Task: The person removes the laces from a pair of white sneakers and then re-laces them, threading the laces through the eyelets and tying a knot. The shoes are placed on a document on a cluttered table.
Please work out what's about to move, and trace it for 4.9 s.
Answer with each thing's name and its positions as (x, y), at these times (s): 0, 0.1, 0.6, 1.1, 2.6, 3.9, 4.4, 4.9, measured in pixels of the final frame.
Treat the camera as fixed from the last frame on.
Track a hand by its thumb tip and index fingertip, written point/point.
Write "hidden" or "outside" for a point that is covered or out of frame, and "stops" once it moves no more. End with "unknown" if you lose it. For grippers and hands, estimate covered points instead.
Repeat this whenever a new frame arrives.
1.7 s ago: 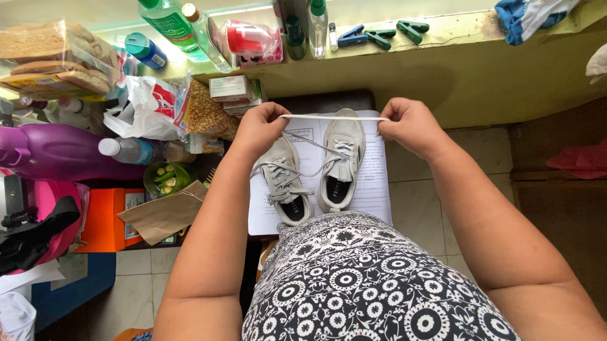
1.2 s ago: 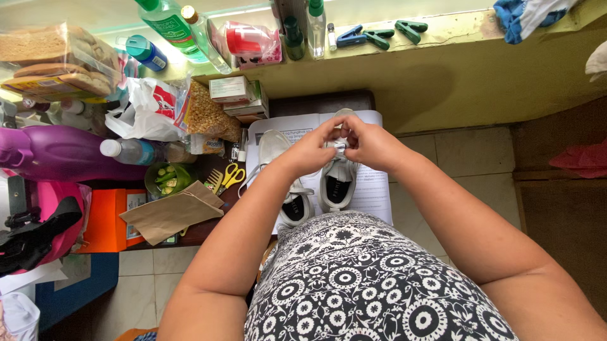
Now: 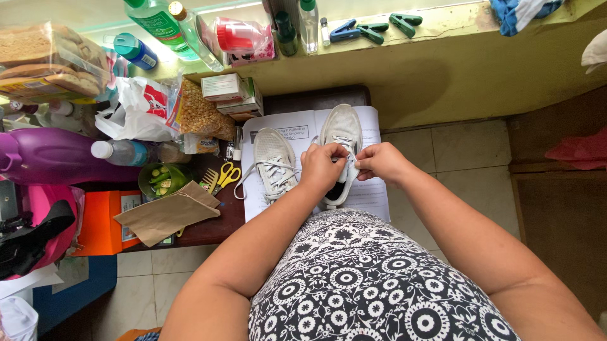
white shoelace: (346, 150) (346, 150) (350, 152) (370, 166) (353, 145) (337, 140) (339, 149) (333, 156)
left hand: (345, 160)/(346, 156) (344, 161)/(346, 158) (347, 161)/(349, 159) (340, 170)/(328, 138) (309, 112)/(316, 96) (339, 132)/(333, 121) (330, 157)/(327, 152) (329, 158)/(328, 159)
right hand: (356, 163)/(354, 163) (356, 163)/(355, 163) (357, 157)/(356, 159) (439, 183)/(451, 184) (368, 120)/(367, 125) (338, 142)/(336, 131) (344, 161)/(343, 157) (337, 161)/(340, 160)

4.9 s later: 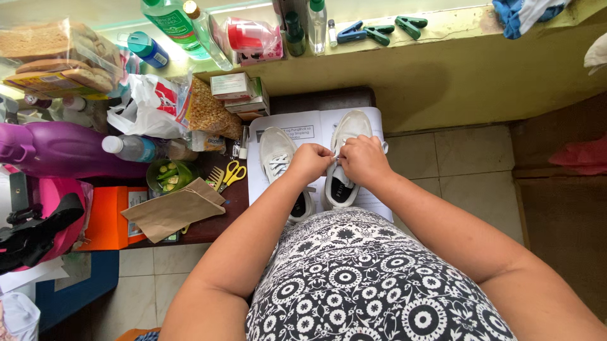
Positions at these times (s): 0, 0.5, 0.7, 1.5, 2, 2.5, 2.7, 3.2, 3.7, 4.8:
white shoelace: (338, 156) (336, 157) (314, 147) (333, 151) (346, 151) (345, 121) (336, 136) (342, 140) (358, 126) (342, 157)
left hand: (333, 158)/(332, 159) (314, 141)/(317, 141) (233, 103)/(243, 101) (316, 170)/(318, 156) (326, 147)/(325, 148) (343, 134)/(341, 130) (338, 124)/(338, 126) (307, 119)/(313, 111) (323, 158)/(333, 155) (336, 166)/(324, 163)
right hand: (342, 161)/(345, 160) (338, 172)/(343, 151) (343, 179)/(358, 135) (348, 151)/(353, 153) (387, 130)/(394, 139) (361, 104)/(355, 95) (337, 147)/(353, 137) (350, 127)/(347, 130) (398, 68)/(392, 64) (355, 158)/(357, 158)

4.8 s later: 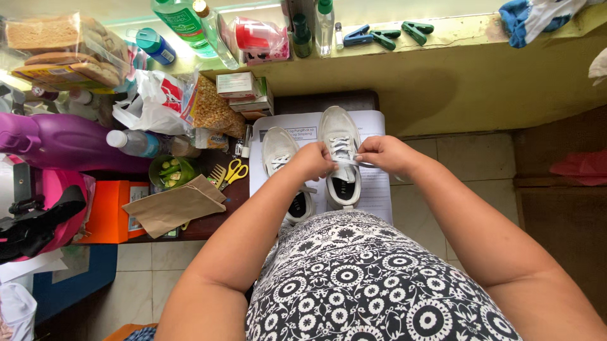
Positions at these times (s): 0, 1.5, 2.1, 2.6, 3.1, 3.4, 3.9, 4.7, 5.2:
white sneaker: (341, 157) (341, 157) (344, 158) (345, 169) (344, 169) (342, 168) (342, 170) (342, 161) (341, 159)
white shoelace: (344, 158) (355, 152) (346, 142) (335, 165) (333, 167) (331, 170) (330, 170) (319, 162) (330, 166)
left hand: (339, 166)/(327, 164) (353, 165)/(355, 137) (335, 170)/(328, 154) (338, 181)/(327, 170) (334, 179)/(325, 175) (332, 178)/(324, 176) (331, 180)/(325, 176) (297, 147)/(303, 147) (283, 117)/(279, 132)
right hand: (358, 159)/(359, 159) (362, 122)/(355, 124) (384, 81)/(379, 66) (338, 162)/(335, 161) (334, 161)/(332, 161) (334, 165)/(331, 165) (335, 166)/(327, 166) (341, 183)/(328, 169) (353, 168)/(338, 145)

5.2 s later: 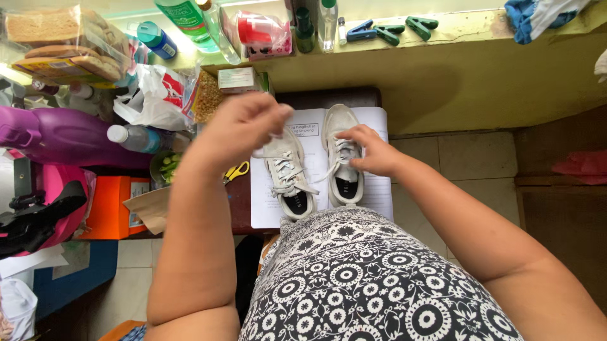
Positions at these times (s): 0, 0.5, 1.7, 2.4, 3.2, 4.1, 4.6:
white shoelace: (334, 161) (359, 149) (351, 146) (346, 143) (346, 146) (352, 151) (370, 176)
left hand: (288, 111)/(283, 126) (359, 154)/(361, 147) (357, 175)/(346, 154) (358, 175)/(343, 165) (357, 175)/(349, 166) (351, 177)/(347, 165) (347, 174)/(345, 160)
right hand: (356, 165)/(341, 141) (370, 152)/(371, 155) (353, 147)/(358, 145) (354, 152)/(354, 147) (353, 154)/(359, 158) (378, 182)/(373, 169) (428, 202)/(420, 199)

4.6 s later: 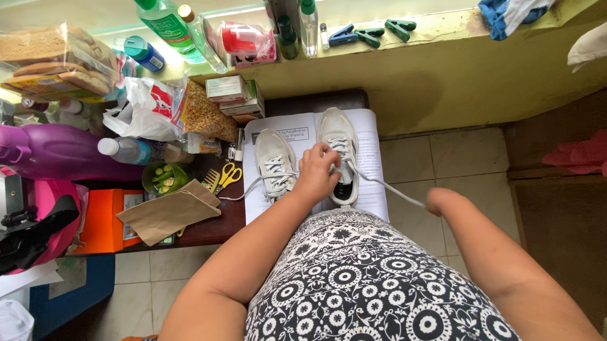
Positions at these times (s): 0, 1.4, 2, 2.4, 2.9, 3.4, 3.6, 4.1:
white shoelace: (365, 177) (348, 146) (361, 143) (358, 133) (355, 129) (346, 147) (356, 146) (357, 150)
left hand: (340, 176)/(337, 163) (329, 165)/(321, 146) (334, 128)/(338, 139) (362, 148)/(362, 132) (344, 126)/(347, 135) (349, 138)/(343, 148) (357, 146)/(353, 140) (347, 166)/(348, 148)
right hand: (423, 201)/(416, 198) (368, 156)/(360, 152) (404, 99)/(398, 97) (365, 127)/(362, 135) (375, 112)/(376, 118) (352, 139)/(342, 129) (364, 139)/(361, 134) (371, 155)/(372, 154)

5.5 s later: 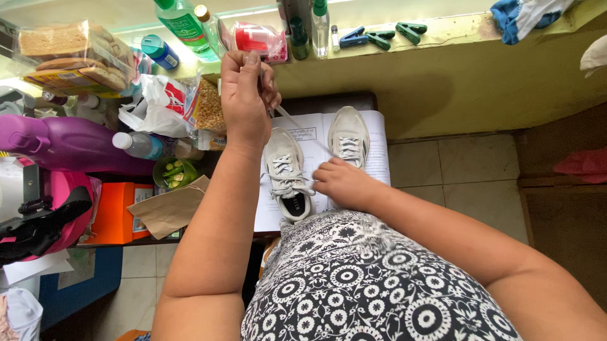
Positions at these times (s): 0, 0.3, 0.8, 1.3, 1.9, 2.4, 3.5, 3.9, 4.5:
white shoelace: (322, 147) (316, 148) (351, 142) (346, 139) (351, 156) (354, 162) (370, 175) (350, 161) (348, 157)
left hand: (251, 53)/(252, 61) (260, 63)/(256, 72) (271, 142)/(270, 133) (355, 118)/(374, 96) (338, 171)/(337, 170) (349, 176)/(348, 172) (336, 183)/(337, 153) (339, 172)/(336, 163) (338, 185)/(328, 158)
right hand: (328, 187)/(315, 182) (316, 189)/(297, 182) (416, 65)/(409, 56) (368, 105)/(360, 101) (369, 179)/(373, 176) (362, 179)/(361, 172) (440, 187)/(443, 184) (362, 182)/(367, 174) (368, 188)/(378, 181)

